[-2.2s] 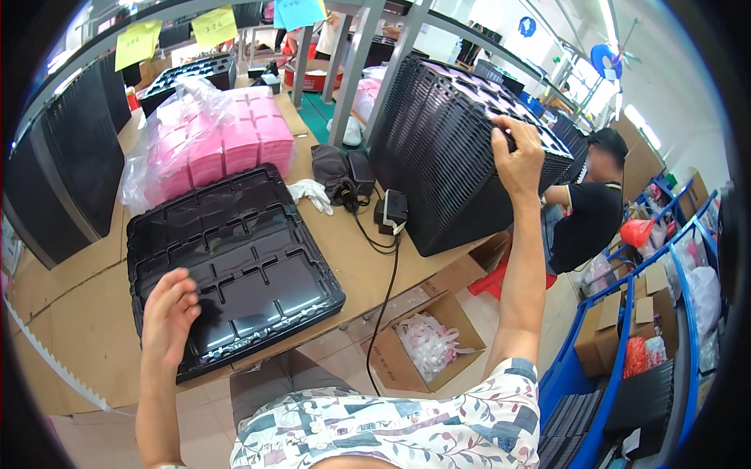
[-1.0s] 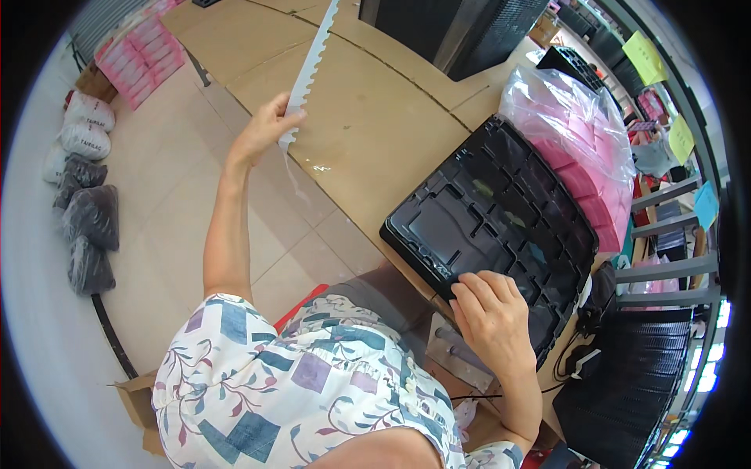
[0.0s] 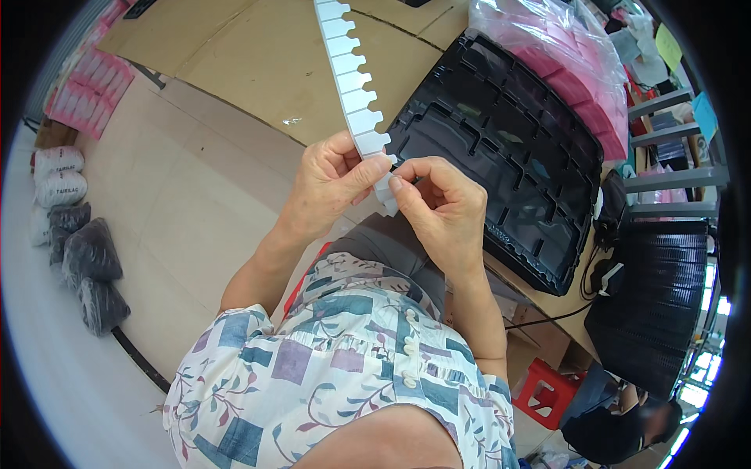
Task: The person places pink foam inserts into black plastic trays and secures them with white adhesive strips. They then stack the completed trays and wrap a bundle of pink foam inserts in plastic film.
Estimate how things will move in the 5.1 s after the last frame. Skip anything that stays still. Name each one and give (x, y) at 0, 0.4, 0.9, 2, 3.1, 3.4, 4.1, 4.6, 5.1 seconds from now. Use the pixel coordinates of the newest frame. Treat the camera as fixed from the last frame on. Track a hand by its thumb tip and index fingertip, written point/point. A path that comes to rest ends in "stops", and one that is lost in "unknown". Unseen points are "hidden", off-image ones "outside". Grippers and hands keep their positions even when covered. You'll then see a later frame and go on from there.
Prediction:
long white strip of adhesive tabs: (346, 70) (323, 73) (340, 69) (350, 77) (353, 64) (373, 72) (355, 74) (370, 73) (337, 74)
small white adhesive tab: (387, 185) (377, 214) (433, 150) (429, 154) (431, 152) (430, 152) (489, 163) hidden hidden
left hand: (383, 161)/(386, 153) (378, 158)/(383, 146) (382, 170)/(395, 170) (381, 176)/(397, 174) (395, 156)/(397, 149) (400, 164)/(403, 157) (386, 163)/(393, 159) (407, 164)/(410, 151) (413, 138)/(418, 155)
right hand: (396, 185)/(402, 176) (400, 215)/(404, 214) (447, 145)/(451, 145) (439, 150)/(448, 148) (456, 148)/(452, 142) (443, 149)/(447, 149) (492, 159)/(487, 151) (431, 162)/(432, 166) (427, 179)/(429, 177)

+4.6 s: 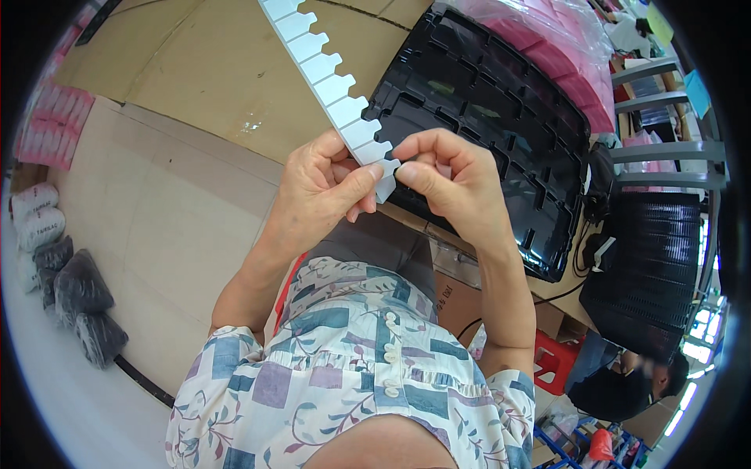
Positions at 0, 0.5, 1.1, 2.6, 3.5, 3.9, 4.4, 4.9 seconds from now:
long white strip of adhesive tabs: (323, 73) (283, 81) (306, 34) (296, 21) (340, 35) (336, 23) (329, 37) (306, 54)
small white adhesive tab: (388, 169) (393, 167) (464, 41) (494, 45) hidden hidden hidden hidden
small white adhesive tab: hidden hidden hidden hidden (429, 140) (422, 171) (583, 139) (565, 128)
left hand: (378, 170)/(381, 153) (382, 140)/(390, 157) (404, 165)/(400, 166) (392, 152)/(394, 142) (422, 126)/(427, 133) (424, 121)/(435, 139) (444, 184)/(448, 188) (432, 189)/(438, 189)
right hand: (405, 165)/(407, 167) (402, 185)/(405, 183) (472, 38)/(476, 39) (502, 45)/(499, 52) (438, 148)/(444, 145) (446, 196)/(455, 189) (589, 139)/(590, 143) (570, 127)/(572, 127)

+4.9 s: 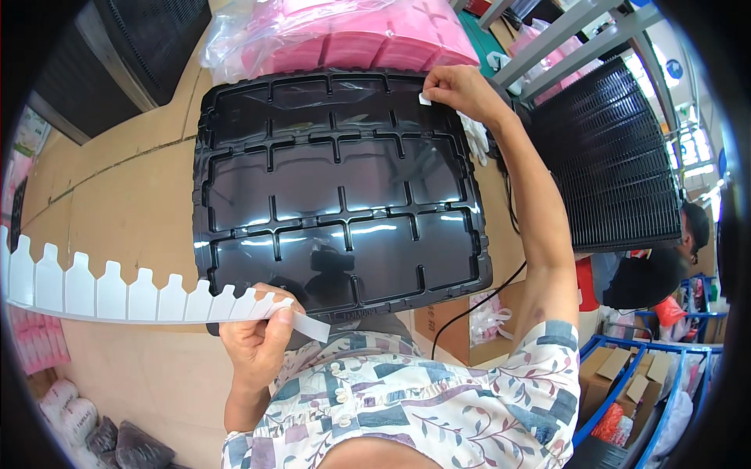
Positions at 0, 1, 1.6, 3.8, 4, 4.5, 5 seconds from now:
long white strip of adhesive tabs: (123, 298) (126, 318) (130, 330) (199, 244) (227, 225) (181, 269) (174, 275)
small white adhesive tab: hidden hidden hidden (352, 301) (350, 317) (461, 250) (445, 244)
left hand: (285, 310)/(291, 305) (284, 309)/(292, 308) (289, 314)/(294, 314) (331, 311)/(329, 293) (329, 290)/(337, 275) (339, 321)/(337, 310) (328, 317)/(329, 315)
right hand: (429, 94)/(433, 90) (426, 93)/(432, 87) (422, 102)/(432, 97) (367, 307)/(371, 298) (369, 327)/(372, 325) (469, 246)/(475, 242) (452, 235)/(455, 229)

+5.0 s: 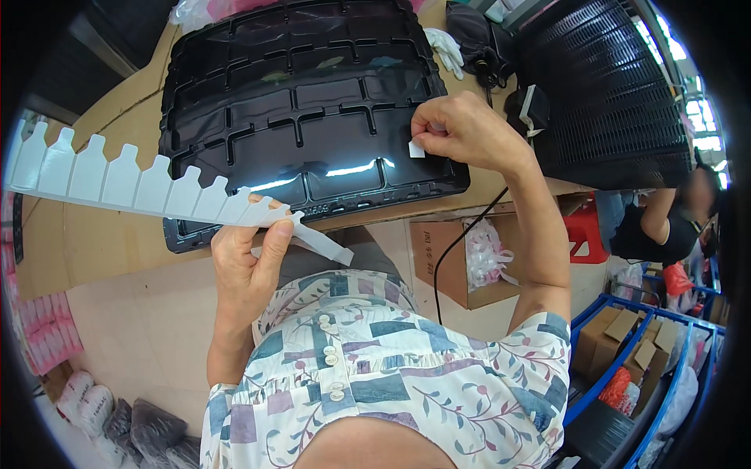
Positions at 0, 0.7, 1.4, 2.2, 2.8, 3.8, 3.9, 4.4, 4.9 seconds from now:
long white strip of adhesive tabs: (131, 184) (133, 186) (131, 180) (136, 201) (131, 202) (59, 250) (60, 240) (34, 237) (34, 237)
small white adhesive tab: (417, 149) (414, 151) (417, 148) (552, 192) hidden hidden hidden hidden hidden
left hand: (282, 222)/(286, 222) (280, 222)/(284, 216) (279, 218)/(281, 211) (279, 222)/(282, 220) (265, 221)/(272, 220) (201, 279)/(202, 261) (152, 295)/(148, 272) (142, 262)/(120, 242) (118, 169)/(112, 149)
right hand: (424, 138)/(427, 133) (422, 143)/(430, 137) (435, 139)/(436, 133) (545, 195)/(541, 196) (511, 202)/(517, 190) (527, 274)/(532, 262) (540, 245)/(543, 233) (235, 212)/(227, 206) (347, 213)/(335, 202)

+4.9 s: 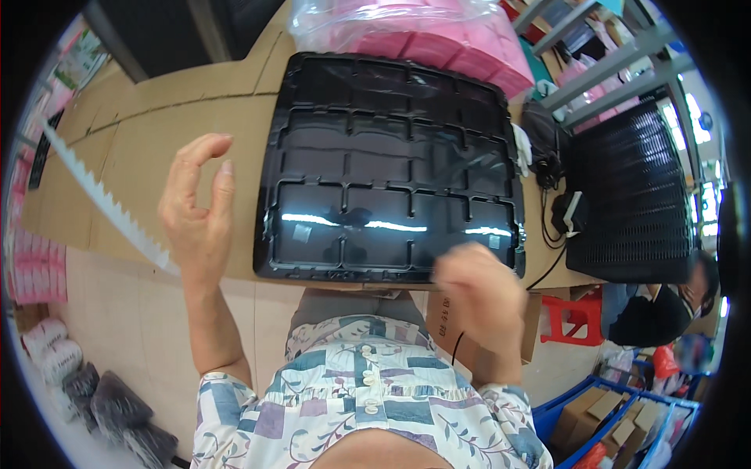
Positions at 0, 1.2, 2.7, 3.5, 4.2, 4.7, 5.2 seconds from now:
pink foam insert sheet: hidden (416, 14) (414, 66) (413, 129) (418, 142) (411, 159) (411, 165)
clear plastic bag: (387, 19) outside (376, 36) stops
left hand: (222, 165)/(224, 141) (365, 26)/(372, 16) (317, 46)/(328, 46) (304, 120)/(306, 96) (286, 165)/(293, 153) (274, 191)/(282, 179) (280, 202)/(286, 185)
right hand: (443, 284)/(443, 275) (413, 12)/(415, 8) (452, 148)/(466, 128) (510, 208)/(508, 180) (526, 225)/(511, 205) (514, 228)/(520, 209) (509, 238)/(516, 214)

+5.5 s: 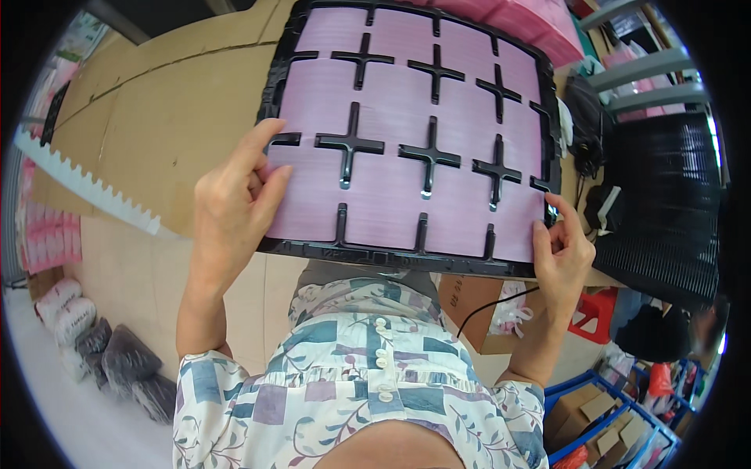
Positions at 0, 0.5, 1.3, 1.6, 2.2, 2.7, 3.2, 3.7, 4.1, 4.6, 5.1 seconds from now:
pink foam insert sheet: (397, 127) (394, 127) (427, 130) (427, 130) (427, 129) (399, 130) (402, 114) (426, 123) (425, 124) (408, 116) (395, 118)
left hand: (281, 172)/(280, 123) (283, 168)/(281, 127) (273, 167)/(271, 129) (277, 168)/(272, 132) (277, 167)/(279, 152) (319, 273)/(294, 203) (335, 249)/(299, 174) (343, 65)/(336, 31) (335, 55)/(327, 26) (342, 61)/(338, 28) (301, 179)/(290, 95)
right hand: (540, 225)/(550, 198) (541, 224)/(549, 197) (533, 227)/(544, 202) (533, 227)/(543, 203) (535, 234)/(542, 228) (505, 280)/(527, 247) (525, 265)/(535, 232) (529, 88)/(531, 74) (525, 93)/(529, 72) (527, 92)/(522, 67) (535, 231)/(538, 192)

